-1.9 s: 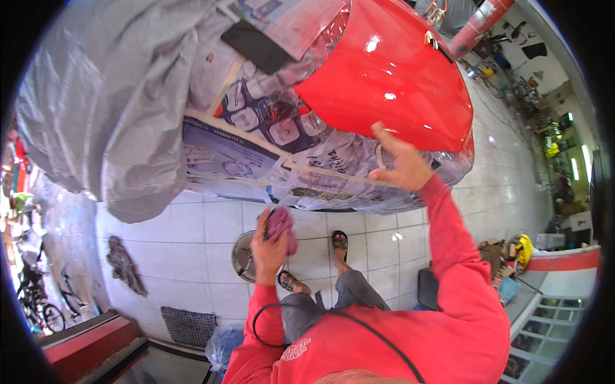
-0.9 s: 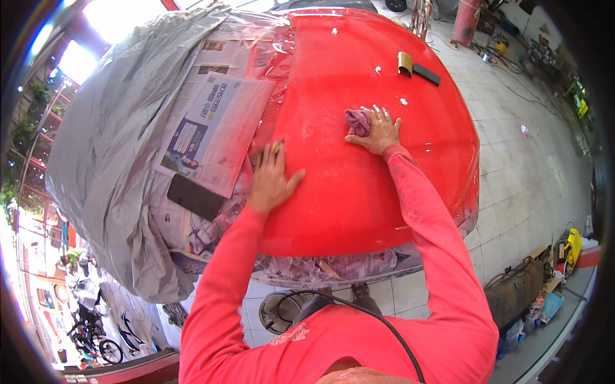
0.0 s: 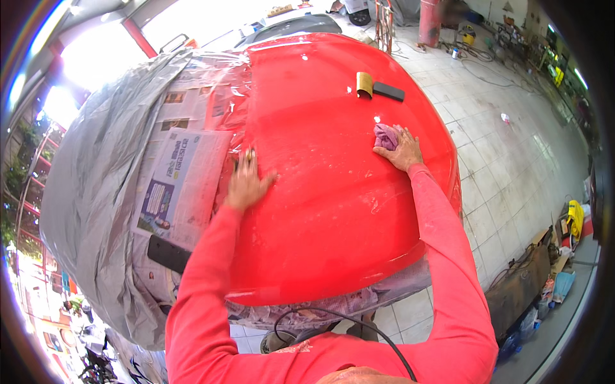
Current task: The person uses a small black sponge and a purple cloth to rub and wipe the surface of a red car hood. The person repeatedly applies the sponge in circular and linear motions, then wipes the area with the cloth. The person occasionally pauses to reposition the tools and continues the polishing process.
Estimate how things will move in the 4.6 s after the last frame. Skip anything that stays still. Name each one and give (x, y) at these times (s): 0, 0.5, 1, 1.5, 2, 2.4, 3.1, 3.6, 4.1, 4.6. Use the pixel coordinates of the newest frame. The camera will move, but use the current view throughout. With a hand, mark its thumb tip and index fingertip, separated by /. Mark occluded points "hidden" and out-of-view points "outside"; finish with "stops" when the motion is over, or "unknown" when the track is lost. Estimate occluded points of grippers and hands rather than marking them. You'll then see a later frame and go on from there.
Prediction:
purple cloth: (385, 136) (405, 129) (408, 128) (413, 129) (414, 128) (413, 127) (411, 129) (413, 128) (404, 127) (404, 127)
black sponge with yellow-backed sandpaper: (245, 156) (240, 172) (245, 138) (249, 129) (244, 187) (259, 140) (258, 190) (264, 142) (256, 98) (256, 96)
left hand: (275, 174)/(249, 152) (270, 189)/(250, 158) (275, 152)/(250, 130) (276, 141)/(254, 119) (270, 206)/(259, 171) (276, 162)/(265, 136) (276, 212)/(271, 175) (275, 171)/(274, 144) (263, 114)/(269, 104) (261, 114)/(269, 104)
right hand: (371, 151)/(390, 124) (393, 136)/(410, 119) (398, 134)/(413, 119) (403, 135)/(416, 121) (405, 135)/(418, 121) (400, 134)/(414, 118) (402, 136)/(415, 120) (402, 135)/(415, 119) (394, 134)/(406, 118) (397, 134)/(407, 120)

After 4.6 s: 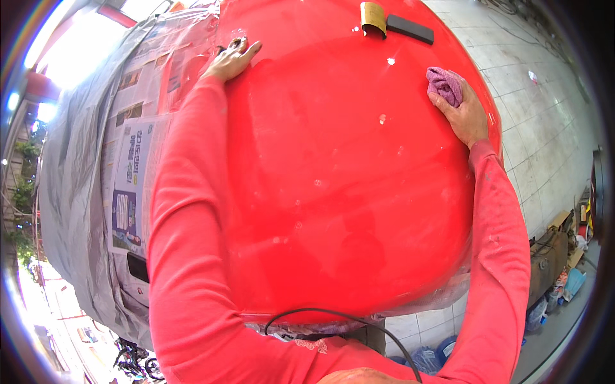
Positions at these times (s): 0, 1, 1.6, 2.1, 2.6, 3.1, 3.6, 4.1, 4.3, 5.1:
purple cloth: (445, 85) (454, 90) (457, 90) (460, 91) (458, 84) (294, 192) (240, 262) stops
black sponge with yellow-backed sandpaper: (232, 46) (252, 139) (224, 137) (226, 87) (219, 144) (214, 255) (233, 302) (262, 288) (272, 275) (272, 289)
left hand: (241, 67)/(252, 53) (268, 170)/(275, 127) (258, 152)/(231, 116) (269, 87)/(231, 74) (269, 141)/(221, 128) (248, 256)/(214, 242) (233, 313)/(219, 297) (212, 295)/(200, 285) (212, 294)/(203, 286) (199, 279)/(196, 280)
right hand: (434, 94)/(447, 74) (441, 94)/(457, 75) (441, 96)/(456, 78) (447, 97)/(459, 81) (445, 90)/(453, 74) (290, 189)/(287, 147) (243, 295)/(242, 289) (254, 276)/(249, 267) (273, 269)/(274, 260) (271, 295)/(263, 272)

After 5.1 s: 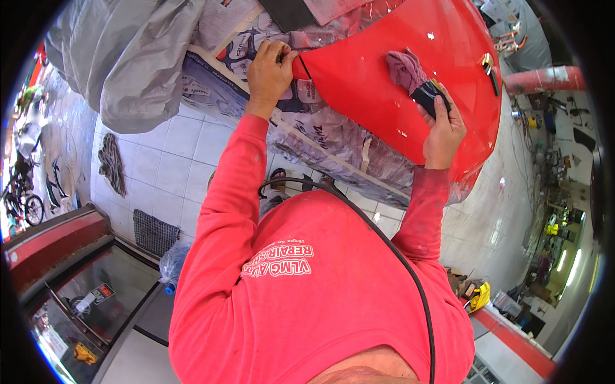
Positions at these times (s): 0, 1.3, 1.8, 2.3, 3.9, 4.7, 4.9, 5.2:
purple cloth: (406, 70) (404, 68) (352, 79) (355, 78) (371, 60) stops
black sponge with yellow-backed sandpaper: (430, 97) (484, 89) (397, 39) (400, 33) (480, 60) (428, 15) (422, 12) outside
left hand: (296, 52)/(287, 51) (410, 78)/(403, 55) (348, 92)/(350, 75) (350, 96)/(352, 77) (455, 204)/(464, 196) (361, 90)/(357, 56) (357, 89)/(352, 60) (357, 93)/(351, 67)
right hand: (441, 98)/(439, 85) (482, 95)/(481, 83) (380, 46)/(380, 33) (388, 42)/(382, 27) (490, 63)/(490, 49) (411, 16)/(411, 5) (414, 20)/(409, 7) (420, 4)/outside

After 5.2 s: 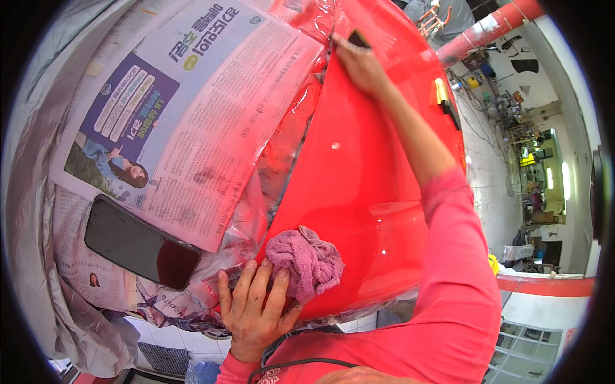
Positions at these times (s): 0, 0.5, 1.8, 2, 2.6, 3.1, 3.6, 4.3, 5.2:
black sponge with yellow-backed sandpaper: (356, 40) (354, 36) (361, 25) (363, 22) (342, 63) (354, 32) (360, 21) (355, 57) (373, 35)
left hand: (302, 299)/(282, 273) (299, 300)/(285, 273) (299, 305)/(280, 279) (300, 306)/(280, 279) (298, 301)/(275, 277) (299, 303)/(282, 278) (299, 306)/(274, 283) (301, 303)/(276, 281) (299, 306)/(271, 284)
right hand: (345, 56)/(340, 40) (345, 55)/(339, 38) (349, 35)/(339, 24) (347, 32)/(339, 20) (337, 80)/(324, 62) (350, 45)/(343, 33) (345, 33)/(340, 21) (349, 66)/(338, 46) (366, 48)/(359, 35)

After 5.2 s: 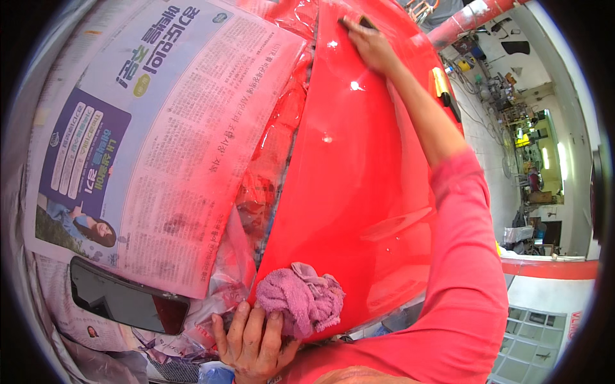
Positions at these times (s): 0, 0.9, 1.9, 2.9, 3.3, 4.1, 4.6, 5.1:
purple cloth: (300, 300) (300, 300) (300, 300) (234, 325) (234, 337) outside (326, 142) (401, 122)
black sponge with yellow-backed sandpaper: (362, 23) (348, 23) (347, 104) hidden hidden (368, 162) (432, 164) (423, 160)
left hand: (299, 334)/(268, 316) (295, 337)/(269, 316) (309, 338)/(255, 312) (237, 324)/(229, 323) (243, 306)/(238, 304) outside (346, 154)/(326, 115) (411, 124)/(408, 111)
right hand: (355, 39)/(347, 24) (356, 39)/(343, 24) (344, 123)/(328, 98) (420, 82)/(434, 51) (441, 71)/(445, 35) (304, 189)/(354, 135) (391, 192)/(419, 149) (393, 181)/(411, 148)

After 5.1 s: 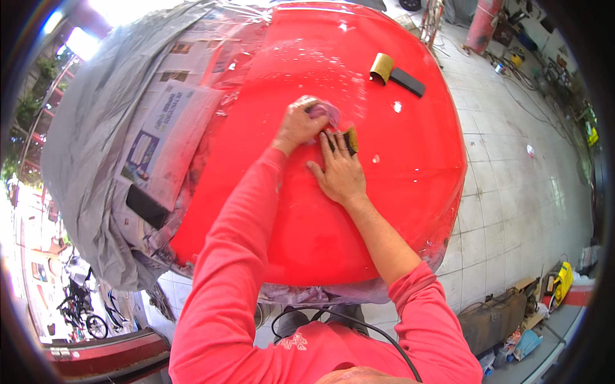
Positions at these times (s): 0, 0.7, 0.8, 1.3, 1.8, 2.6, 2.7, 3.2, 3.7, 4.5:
purple cloth: (322, 115) (221, 220) (213, 237) (219, 249) (212, 241) stops
black sponge with yellow-backed sandpaper: (346, 141) (273, 131) (242, 162) (262, 106) (268, 83) (266, 99) (266, 73) (258, 102) (269, 68) (294, 148)
left hand: (325, 114)/(323, 104) (224, 219)/(218, 207) (216, 245)/(209, 232) (225, 262)/(213, 248) (219, 251)/(208, 238) stops
right hand: (309, 162)/(326, 133) (262, 146)/(258, 129) (231, 180)/(222, 159) (256, 127)/(247, 115) (264, 97)/(256, 87) (266, 107)/(251, 98) (268, 84)/(256, 76) (254, 117)/(247, 105) (273, 83)/(267, 73) (293, 170)/(280, 150)

